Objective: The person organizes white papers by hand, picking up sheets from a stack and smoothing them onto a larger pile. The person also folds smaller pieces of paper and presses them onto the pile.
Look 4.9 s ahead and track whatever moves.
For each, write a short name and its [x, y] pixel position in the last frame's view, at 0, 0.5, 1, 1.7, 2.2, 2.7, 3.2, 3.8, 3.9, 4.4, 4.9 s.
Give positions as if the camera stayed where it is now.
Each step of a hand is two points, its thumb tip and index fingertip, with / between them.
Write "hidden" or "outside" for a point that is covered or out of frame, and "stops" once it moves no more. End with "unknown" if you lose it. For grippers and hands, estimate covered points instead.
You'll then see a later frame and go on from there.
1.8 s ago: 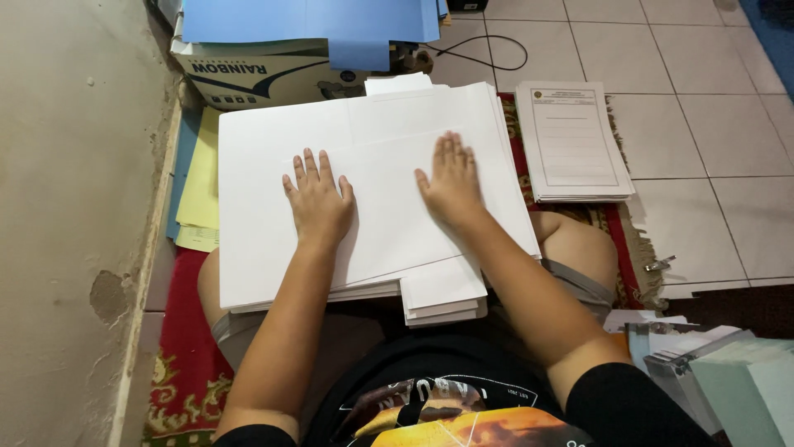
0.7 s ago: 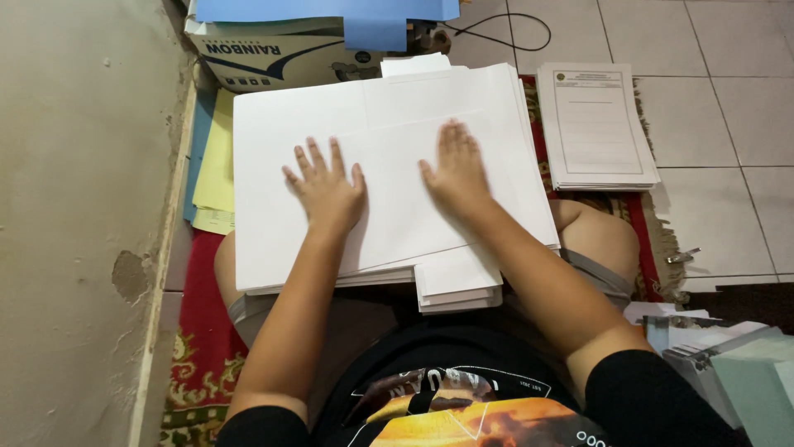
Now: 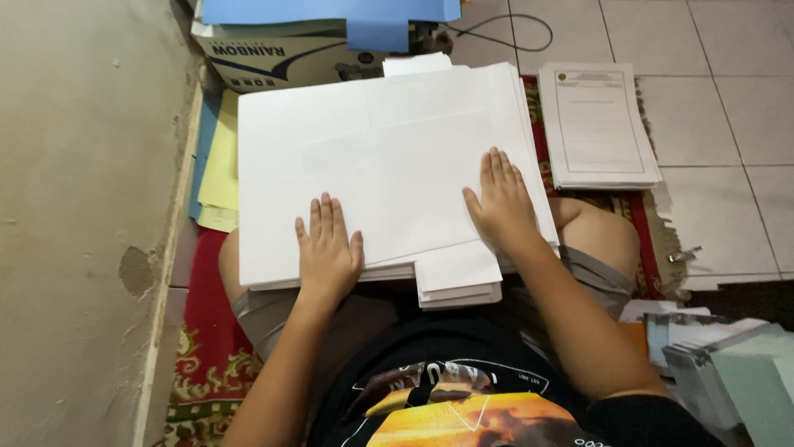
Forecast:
white paper folder with printed cover: [407, 189] [407, 189] [407, 189] [407, 189] [407, 189] [407, 189] [407, 189] [407, 187] [411, 188] [434, 177] [483, 80]
left hand: [358, 233]/[336, 202] [361, 168]/[331, 145] [361, 157]/[342, 131] [371, 247]/[355, 213] [372, 251]/[358, 214] [372, 250]/[358, 213] [371, 251]/[358, 213] [374, 248]/[360, 213] [383, 246]/[367, 209] [426, 259]/[415, 202] [462, 153]/[465, 127]
right hand: [464, 192]/[486, 159] [441, 159]/[466, 125] [404, 146]/[419, 112] [489, 230]/[511, 198] [497, 209]/[523, 180] [491, 216]/[522, 194] [488, 218]/[520, 196] [489, 215]/[524, 189] [493, 211]/[529, 186] [550, 169]/[539, 161] [549, 209]/[542, 190]

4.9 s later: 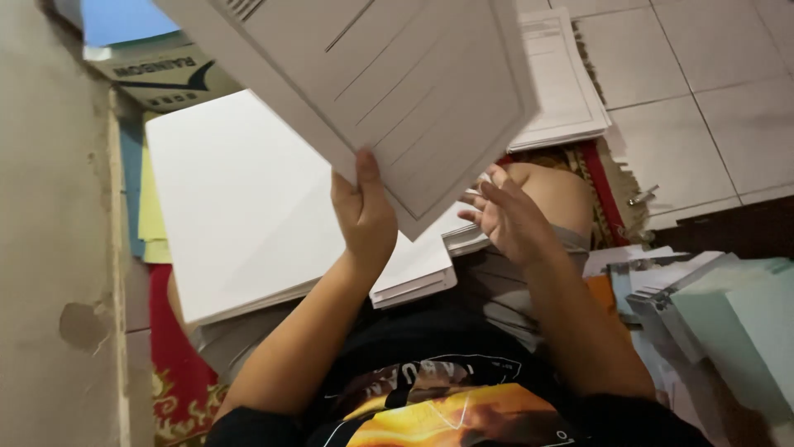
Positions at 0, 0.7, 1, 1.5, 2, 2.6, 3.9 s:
white paper folder with printed cover: [378, 68] [540, 60] [537, 78] stops
left hand: [364, 155]/[365, 125] [400, 108]/[412, 105] [401, 117]/[414, 112] [405, 126]/[415, 113] [392, 142]/[402, 131] [429, 140]/[439, 129] [468, 289]/[522, 308]
right hand: [486, 187]/[480, 167] [556, 117]/[566, 107] [553, 140]/[564, 136] [538, 141]/[546, 135] [535, 145]/[537, 140] stops

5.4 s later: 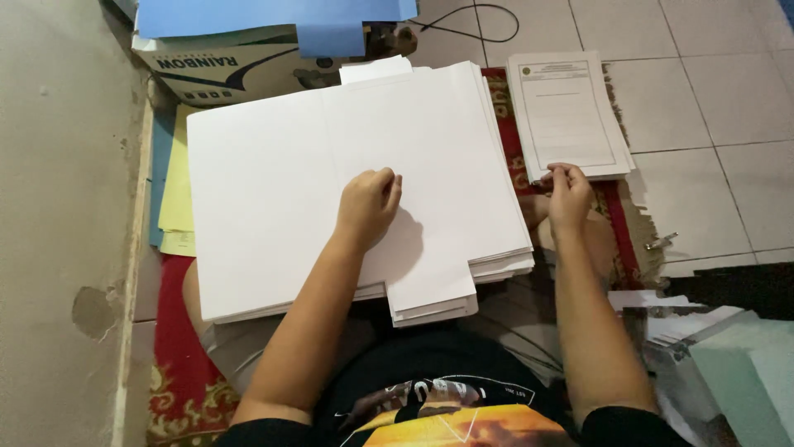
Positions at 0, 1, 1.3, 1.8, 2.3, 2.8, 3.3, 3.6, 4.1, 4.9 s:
left hand: [399, 179]/[387, 196] [402, 185]/[398, 191] [402, 187]/[397, 189] [402, 186]/[398, 190] [402, 185]/[396, 191] [401, 185]/[396, 192] [416, 225]/[407, 228] [403, 255]/[399, 251] [405, 266]/[400, 261] [410, 268]/[404, 256]
right hand: [557, 172]/[549, 169] [417, 291]/[413, 269] [416, 289]/[414, 267] [419, 287]/[414, 266] [426, 282]/[424, 257] [431, 309]/[422, 261] [448, 252]/[445, 248] [446, 238]/[440, 234] [456, 242]/[448, 244] [437, 300]/[435, 272]

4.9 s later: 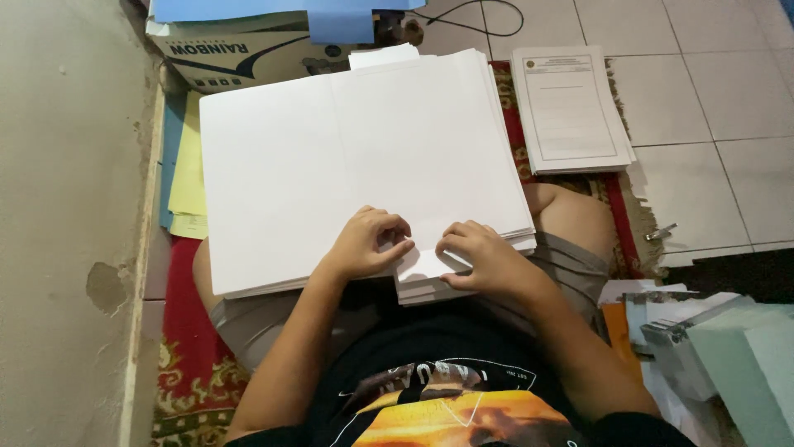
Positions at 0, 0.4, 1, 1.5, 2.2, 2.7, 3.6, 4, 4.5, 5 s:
left hand: [415, 248]/[410, 238] [421, 271]/[414, 258] [415, 265]/[411, 258] [410, 258]/[412, 255] [406, 239]/[411, 216] [404, 231]/[405, 228] [401, 232]/[402, 228] [404, 235]/[407, 218] stops
right hand: [441, 281]/[439, 255] [441, 262]/[446, 255] [444, 257]/[448, 251] [448, 255]/[448, 248] [446, 239]/[446, 206] [409, 239]/[416, 200] [421, 220]/[435, 180] [430, 215]/[441, 177] [426, 213]/[438, 176] [421, 213]/[434, 174]

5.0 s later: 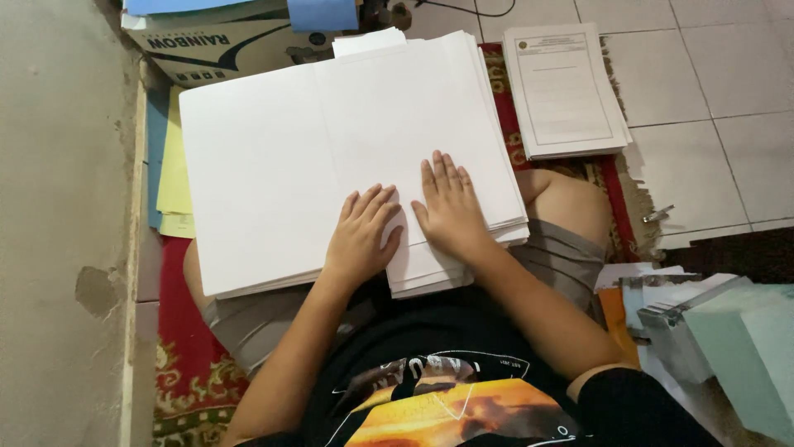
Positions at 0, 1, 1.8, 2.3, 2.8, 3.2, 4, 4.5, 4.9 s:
white paper folder with flaps: [346, 163] [346, 165] [328, 157] [275, 148] [278, 151] stops
left hand: [399, 230]/[399, 208] [417, 250]/[426, 218] [394, 234]/[415, 203] [396, 233]/[405, 202] [395, 236]/[408, 213] [393, 236]/[406, 220] [386, 236]/[400, 203] [393, 243]/[406, 211] [393, 235]/[402, 211]
right hand: [412, 204]/[424, 163] [547, 174]/[524, 174] [505, 197]/[503, 172] [411, 219]/[414, 185] [405, 163]/[412, 128] [397, 160]/[409, 123] [404, 152]/[411, 115] [401, 139]/[411, 107] [395, 67]/[409, 36]

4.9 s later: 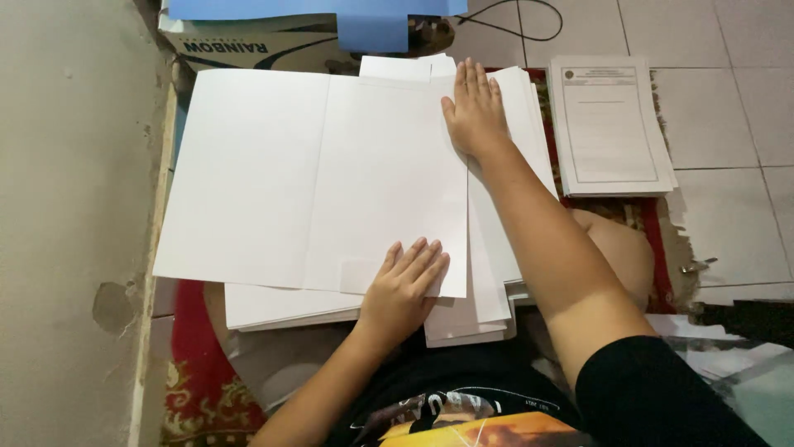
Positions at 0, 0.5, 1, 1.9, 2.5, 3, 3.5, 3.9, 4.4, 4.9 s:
white paper folder with flaps: [319, 180] [316, 180] [323, 193] [402, 185] stops
left hand: [432, 279]/[445, 255] [434, 286]/[447, 254] [415, 277]/[442, 261] [293, 151]/[287, 139] [339, 164]/[318, 143] [333, 165]/[309, 137] [345, 167]/[320, 136] [380, 157]/[374, 125] [343, 177]/[319, 143] [347, 212]/[313, 182]
right hand: [446, 97]/[463, 64] [442, 118]/[463, 83] [493, 207]/[485, 177] [500, 166]/[508, 140] [368, 222]/[369, 174] [445, 137]/[476, 102] [455, 182]/[481, 138] [394, 158]/[389, 122] [467, 148]/[482, 116] [479, 179]/[493, 143]

